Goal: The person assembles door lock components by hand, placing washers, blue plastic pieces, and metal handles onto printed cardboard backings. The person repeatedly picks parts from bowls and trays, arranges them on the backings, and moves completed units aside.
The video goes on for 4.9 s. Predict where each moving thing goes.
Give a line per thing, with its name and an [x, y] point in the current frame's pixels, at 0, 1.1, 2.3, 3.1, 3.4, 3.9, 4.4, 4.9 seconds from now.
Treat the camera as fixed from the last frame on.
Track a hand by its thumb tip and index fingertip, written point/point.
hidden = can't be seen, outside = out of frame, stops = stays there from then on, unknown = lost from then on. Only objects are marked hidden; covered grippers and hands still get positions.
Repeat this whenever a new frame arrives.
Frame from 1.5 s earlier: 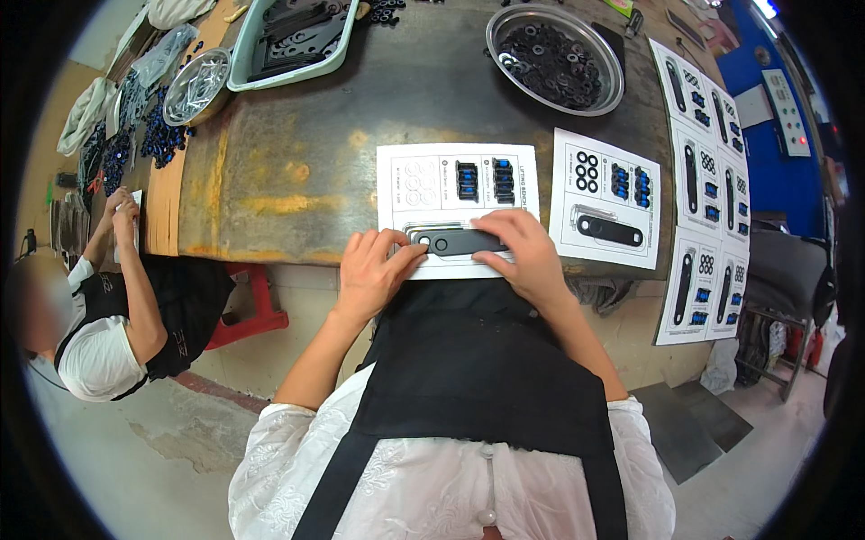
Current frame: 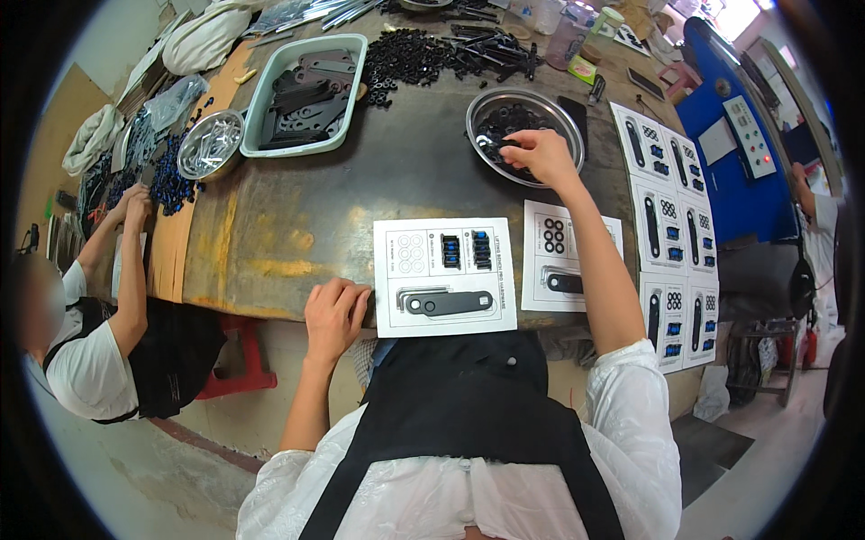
large gray metal sheet: hidden hidden hidden [670, 241] [670, 241] [670, 241] [731, 286] [708, 287]
bunch of black washers: [503, 146] [411, 252] stops
left hand: [365, 292]/[363, 290] [388, 283]/[395, 268] [393, 270]/[399, 255] [403, 251]/[412, 235] [392, 256]/[401, 242] [394, 253]/[408, 241] [418, 220]/[443, 211] [375, 244]/[391, 236]
right hand: [503, 153]/[501, 146] [424, 278]/[423, 270] [427, 266]/[421, 250] [428, 258]/[423, 241] [434, 262]/[430, 248] [602, 379]/[601, 381] [734, 417]/[732, 398] [757, 420]/[739, 425]

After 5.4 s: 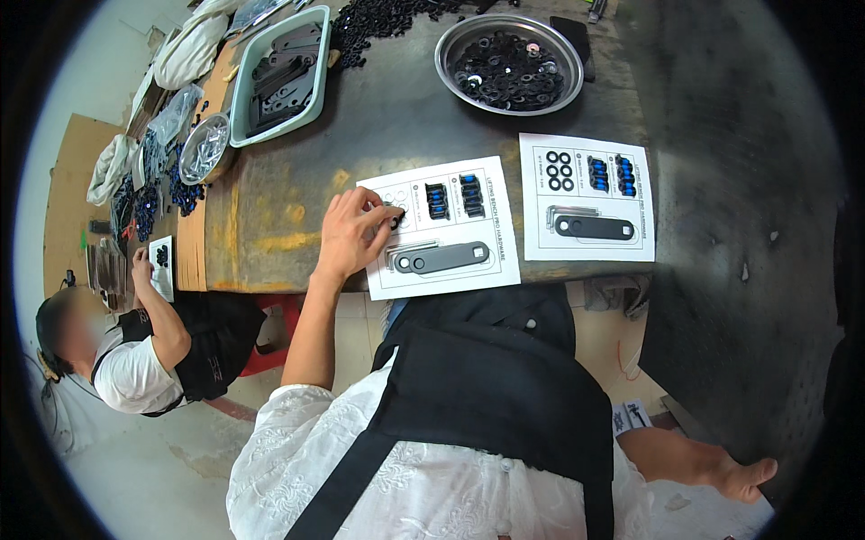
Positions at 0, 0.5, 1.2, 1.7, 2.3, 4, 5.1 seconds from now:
printed cardboard backing: [589, 198] [589, 198] [589, 198] [589, 198] [589, 198] [582, 201] [657, 218]
large gray metal sheet: [737, 243] [739, 241] [737, 241] [748, 224] [761, 191] [706, 192] [706, 192]
left hand: [385, 222]/[397, 213] [375, 231]/[388, 218] [370, 214]/[384, 198] [364, 214]/[380, 196] [367, 195]/[376, 183] [497, 234]/[496, 201] [606, 175]/[609, 157]
right hand: [788, 449]/[776, 442] [787, 452]/[781, 443] [776, 461]/[779, 448] [733, 478]/[755, 457] [798, 378]/[780, 381] [649, 228]/[662, 204] [668, 300]/[670, 286]

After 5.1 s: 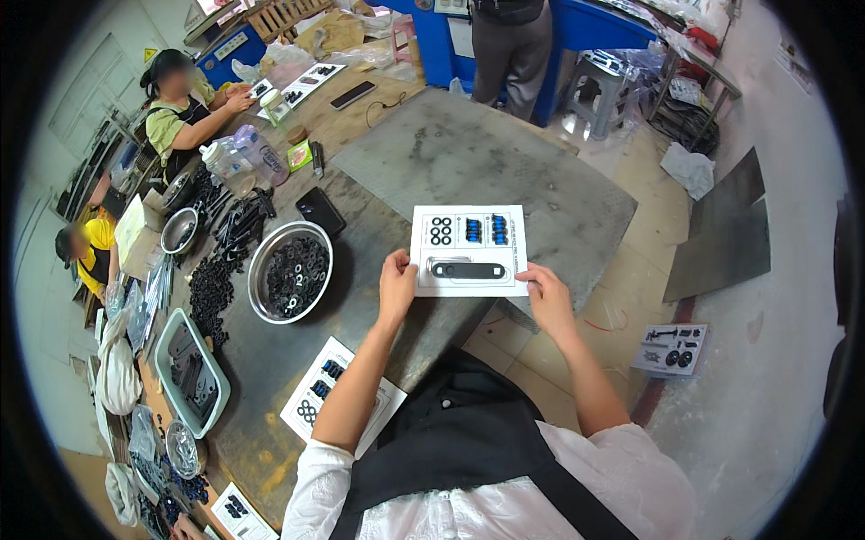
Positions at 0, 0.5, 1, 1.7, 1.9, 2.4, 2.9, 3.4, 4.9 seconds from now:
printed cardboard backing: [333, 394] [333, 394] [333, 394] [333, 394] [333, 394] [333, 394] [333, 394] [333, 394] [388, 342]
printed cardboard backing: [469, 250] [488, 233] [481, 201] [457, 134] [452, 129] [441, 117] [435, 117] hidden [434, 116]
left hand: [412, 266]/[405, 253] [434, 218]/[424, 204] [399, 290]/[401, 267] [281, 441]/[279, 434] [279, 449]/[278, 441] [281, 448]/[279, 441] [282, 446]/[279, 439] [281, 446]/[280, 438] [352, 387]/[341, 376]
right hand: [530, 285]/[520, 276] [517, 297]/[521, 261] [500, 263]/[525, 223] [467, 174]/[492, 145] unknown

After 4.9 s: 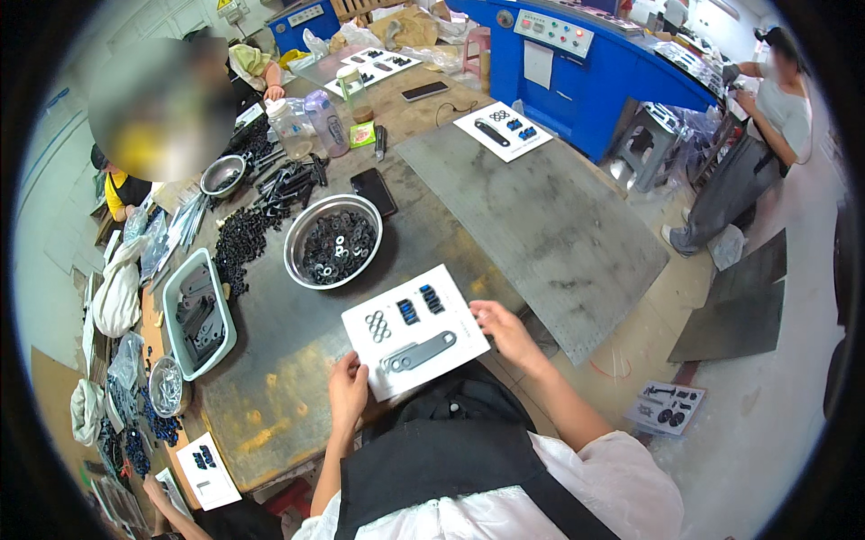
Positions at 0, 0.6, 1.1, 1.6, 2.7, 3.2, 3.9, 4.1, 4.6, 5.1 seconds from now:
printed cardboard backing: [415, 331] [501, 259] [501, 241] [476, 211] [452, 160] stops
left hand: [363, 367]/[354, 354] [445, 243]/[437, 235] [453, 212]/[449, 203] [442, 238]/[439, 226] [444, 200]/[427, 186] [446, 199]/[425, 182] unknown
right hand: [479, 312]/[472, 306] [548, 297]/[547, 281] [519, 302]/[532, 272] [494, 265]/[523, 225] [462, 205]/[488, 176] [471, 186]/[496, 163] [482, 180]/[507, 163] [481, 180]/[507, 164] [484, 179]/[505, 163] [486, 179]/[495, 170]

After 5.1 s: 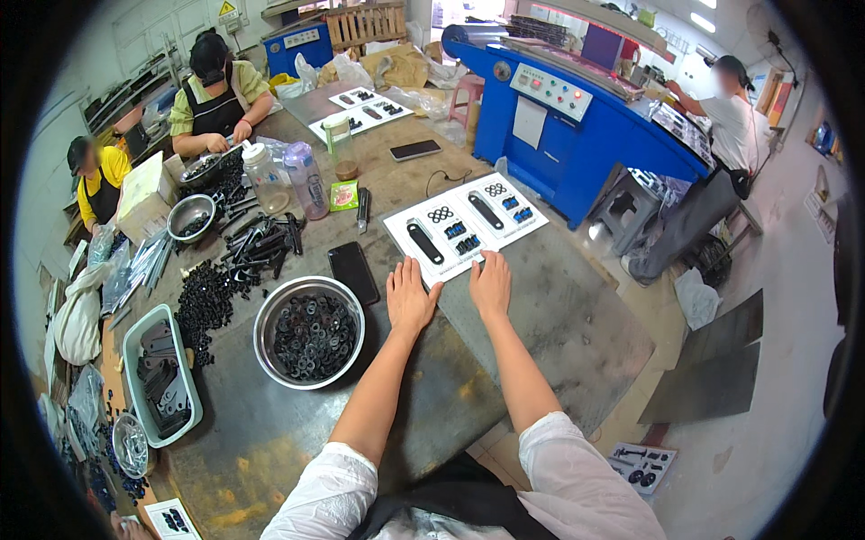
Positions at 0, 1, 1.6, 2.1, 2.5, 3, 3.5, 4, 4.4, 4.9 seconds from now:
printed cardboard backing: [173, 521] [173, 521] [189, 529] [241, 517] [291, 498] [367, 458] stops
bunch of black washers: hidden hidden hidden hidden hidden hidden hidden [322, 331] [324, 451] [330, 446]
left hand: [439, 284]/[411, 259] [239, 485]/[217, 468] outside outside [318, 538]/[297, 537] outside/[366, 534] [331, 537]/[330, 525] [310, 535]/[306, 523] [307, 535]/[304, 524] [316, 528]/[313, 516]
right hand: [474, 263]/[484, 253] [496, 252]/[502, 242] [365, 378]/[354, 372] outside [355, 514]/[360, 519] [446, 460]/[452, 473] [333, 344]/[322, 325] [325, 330]/[325, 320] [330, 448]/[324, 436] [342, 439]/[321, 425]

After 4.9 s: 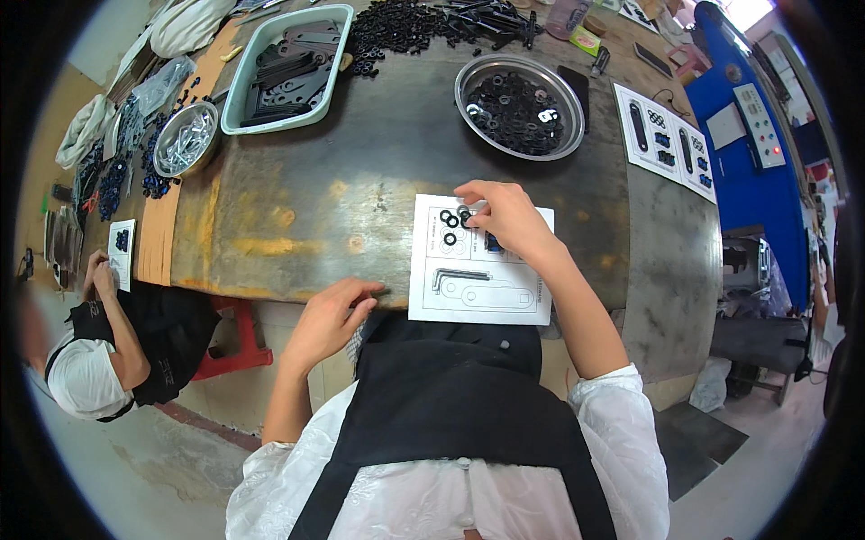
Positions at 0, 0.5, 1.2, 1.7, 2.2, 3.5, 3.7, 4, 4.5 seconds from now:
left hand: [370, 302]/[376, 286] [418, 270]/[432, 258] [424, 265]/[439, 252] [426, 243]/[444, 231] [423, 230]/[443, 218] [325, 108]/[319, 94] [315, 90]/[296, 86] [303, 67]/[297, 61] [288, 88]/[282, 73]
right hand: [473, 223]/[460, 196] [482, 190]/[466, 186] [469, 265]/[463, 250] [467, 243]/[463, 234] [468, 223]/[462, 215] [514, 161]/[516, 134] [520, 188]/[518, 162] [579, 231]/[576, 210] [549, 241]/[541, 226]

